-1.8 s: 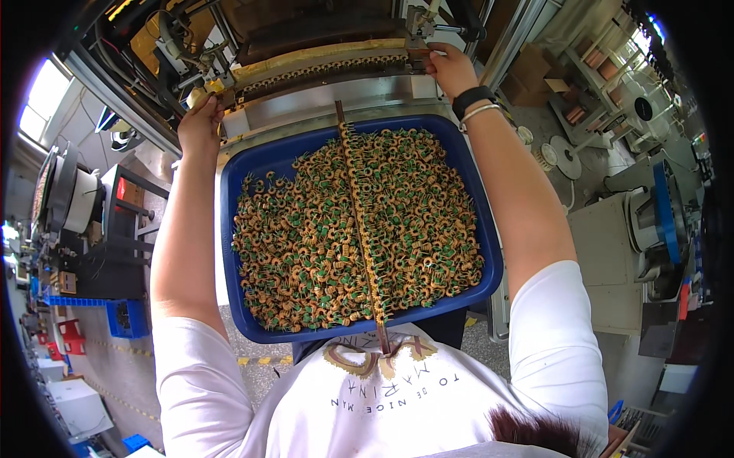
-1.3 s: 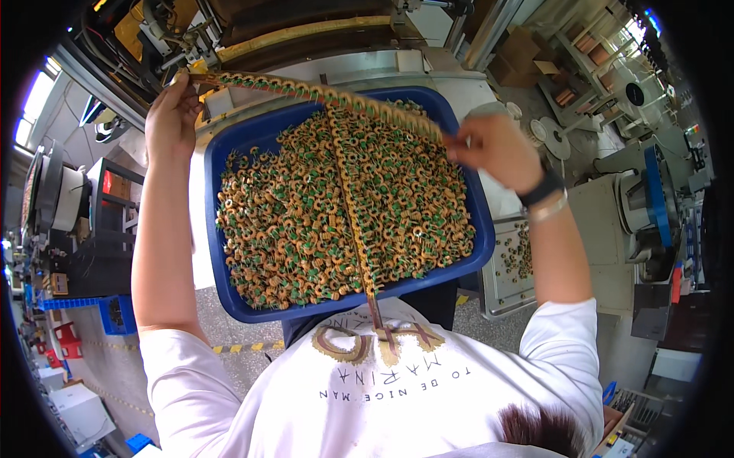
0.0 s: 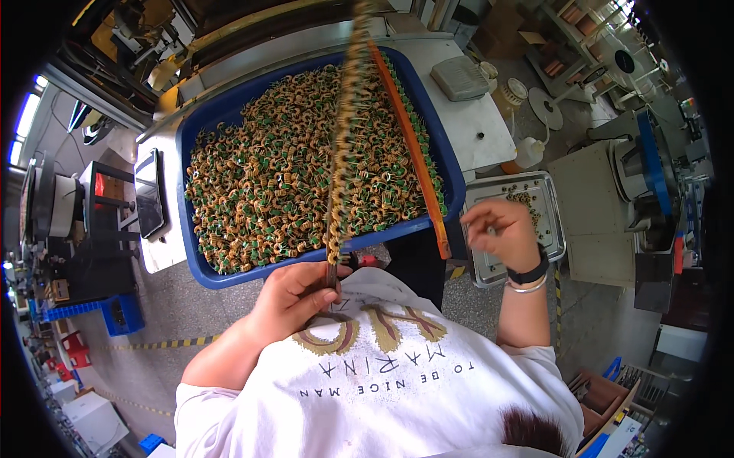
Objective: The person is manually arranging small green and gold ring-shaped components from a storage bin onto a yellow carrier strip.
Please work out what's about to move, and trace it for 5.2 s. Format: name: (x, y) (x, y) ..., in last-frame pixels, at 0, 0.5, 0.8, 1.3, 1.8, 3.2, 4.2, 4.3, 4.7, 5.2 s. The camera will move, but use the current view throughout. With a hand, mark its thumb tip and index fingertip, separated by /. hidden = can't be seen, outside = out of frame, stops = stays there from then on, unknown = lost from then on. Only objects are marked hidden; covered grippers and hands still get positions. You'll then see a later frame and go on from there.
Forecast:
yellow-orange carrier strip: (411, 145) (411, 145) (411, 145) (411, 145) (411, 145) (424, 137) (471, 224) stops
brown carrier strip with rings: (345, 140) (375, 143) (305, 70) (273, 27) (272, 30) (266, 23) hidden hidden hidden hidden
left hand: (333, 289)/(343, 267) (241, 279)/(257, 266) (184, 149)/(192, 136) (171, 66)/(174, 65) (187, 76)/(180, 61) (279, 115)/(288, 48) (401, 263)/(407, 268) (406, 260)/(411, 267) (428, 252)/(424, 260) (421, 246)/(417, 254)
right hand: (465, 244)/(460, 217) (533, 55)/(500, 47) (465, 21)/(444, 18) outside (406, 4)/(402, 2) (520, 258)/(512, 241) (500, 226)/(484, 225) (487, 227)/(478, 231) (495, 221)/(490, 222) (524, 223)/(523, 224)

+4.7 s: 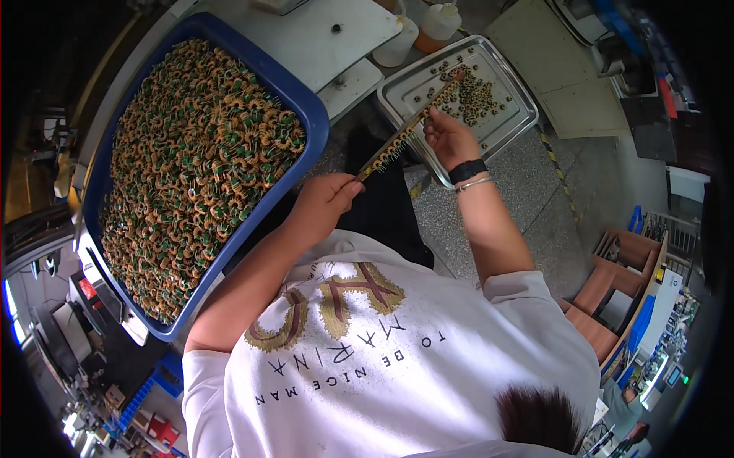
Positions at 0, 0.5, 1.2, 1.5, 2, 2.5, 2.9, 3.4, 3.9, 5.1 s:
yellow-orange carrier strip: (407, 127) (406, 131) (418, 100) (419, 111) (414, 150) (178, 192) (167, 193) stops
left hand: (358, 185)/(361, 194) (350, 180)/(353, 190) (375, 152)/(372, 161) (376, 159)/(371, 169) (303, 252)/(318, 259) (266, 284)/(276, 276) (261, 267)/(263, 264) (118, 206)/(118, 200) (112, 158)/(107, 151) (118, 129)/(115, 118)
right hand: (432, 111)/(428, 114) (476, 98)/(476, 99) (398, 137)/(397, 141) (432, 106)/(430, 111) (480, 102)/(481, 103) outside (226, 89)/(219, 81) (183, 90)/(182, 81) (133, 103)/(136, 95) (124, 119)/(116, 111)

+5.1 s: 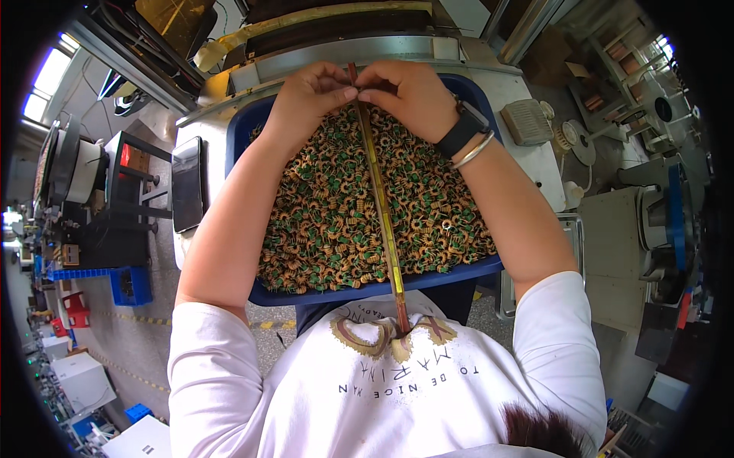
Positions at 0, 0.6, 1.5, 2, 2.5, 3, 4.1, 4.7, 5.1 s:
left hand: (350, 92)/(350, 78) (347, 104)/(356, 83) (302, 123)/(300, 111) (336, 116)/(351, 107) (340, 120)/(348, 111) (343, 118)/(364, 87) (304, 128)/(303, 112) (299, 113)/(299, 98) (339, 123)/(352, 108)
right hand: (368, 93)/(364, 78) (372, 93)/(374, 85) (428, 124)/(429, 119) (373, 113)/(375, 105) (375, 107)/(369, 90) (378, 129)/(376, 114) (442, 126)/(444, 115) (442, 124)/(445, 113) (379, 135)/(379, 122)

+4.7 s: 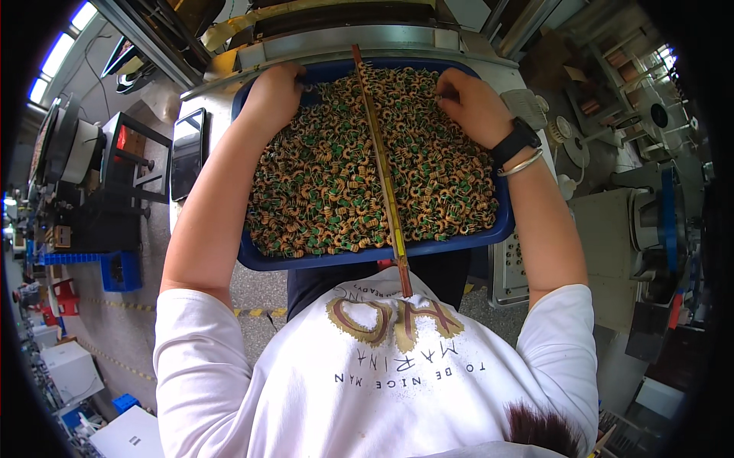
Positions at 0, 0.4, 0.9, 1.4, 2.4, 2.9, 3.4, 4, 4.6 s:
left hand: (303, 89)/(304, 76) (343, 97)/(356, 83) (336, 115)/(360, 107) (358, 104)/(368, 78) (286, 107)/(296, 94) (336, 116)/(362, 104) (346, 117)/(362, 107) (360, 129)/(380, 103) (288, 118)/(294, 105)
right hand: (440, 105)/(443, 96) (380, 110)/(380, 99) (379, 103)/(379, 91) (384, 119)/(383, 107) (446, 135)/(439, 123) (391, 124)/(389, 113) (384, 119)/(384, 106) (390, 138)/(387, 126) (458, 109)/(458, 100)

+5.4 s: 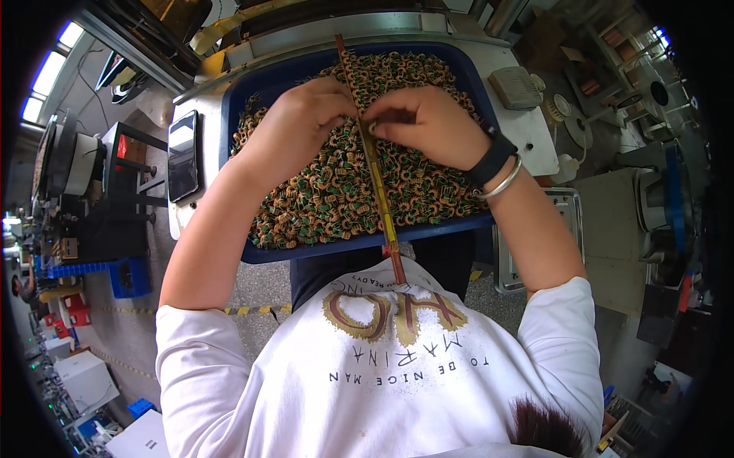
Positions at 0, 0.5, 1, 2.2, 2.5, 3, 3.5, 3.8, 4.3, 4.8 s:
green and gold ring component: hidden hidden hidden (432, 101) (379, 152) (376, 162) (378, 160) (372, 148) (370, 156) (374, 160)
left hand: (334, 121)/(352, 110) (337, 135)/(357, 124) (356, 135)/(364, 103) (278, 114)/(280, 103) (278, 121)/(279, 113) (315, 119)/(315, 108) (333, 154)/(364, 140) (337, 166)/(366, 152) (363, 148)/(367, 131) (359, 170)/(372, 131)
right hand: (381, 127)/(379, 121) (375, 131)/(376, 120) (382, 147)/(383, 131) (437, 108)/(436, 97) (389, 152)/(385, 140) (385, 166)/(387, 154) (388, 166)/(390, 151) (381, 150)/(380, 137) (379, 169)/(388, 149) (389, 166)/(387, 153)

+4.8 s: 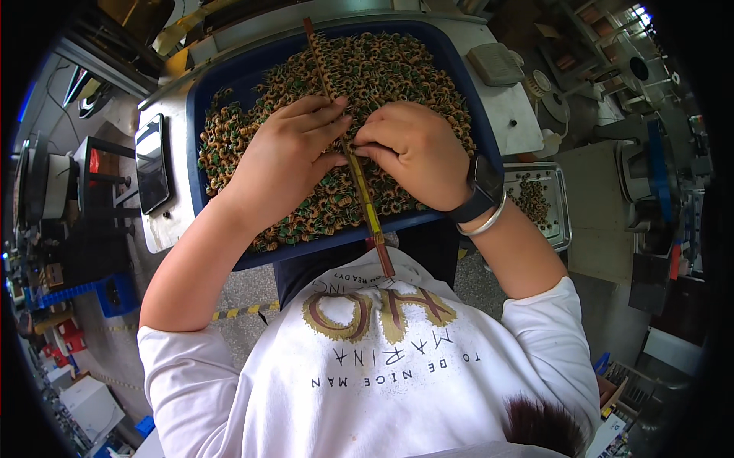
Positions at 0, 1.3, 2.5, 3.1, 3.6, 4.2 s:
green and gold ring component: hidden (377, 150) (356, 156) hidden hidden hidden
left hand: (336, 159)/(346, 116) (271, 137)/(288, 116) (328, 174)/(344, 159) (342, 170)/(354, 140) (343, 186)/(360, 155) (341, 182)/(354, 157)
right hand: (367, 152)/(364, 138) (387, 154)/(386, 143) (367, 161)/(366, 147) (377, 190)/(382, 172) stops

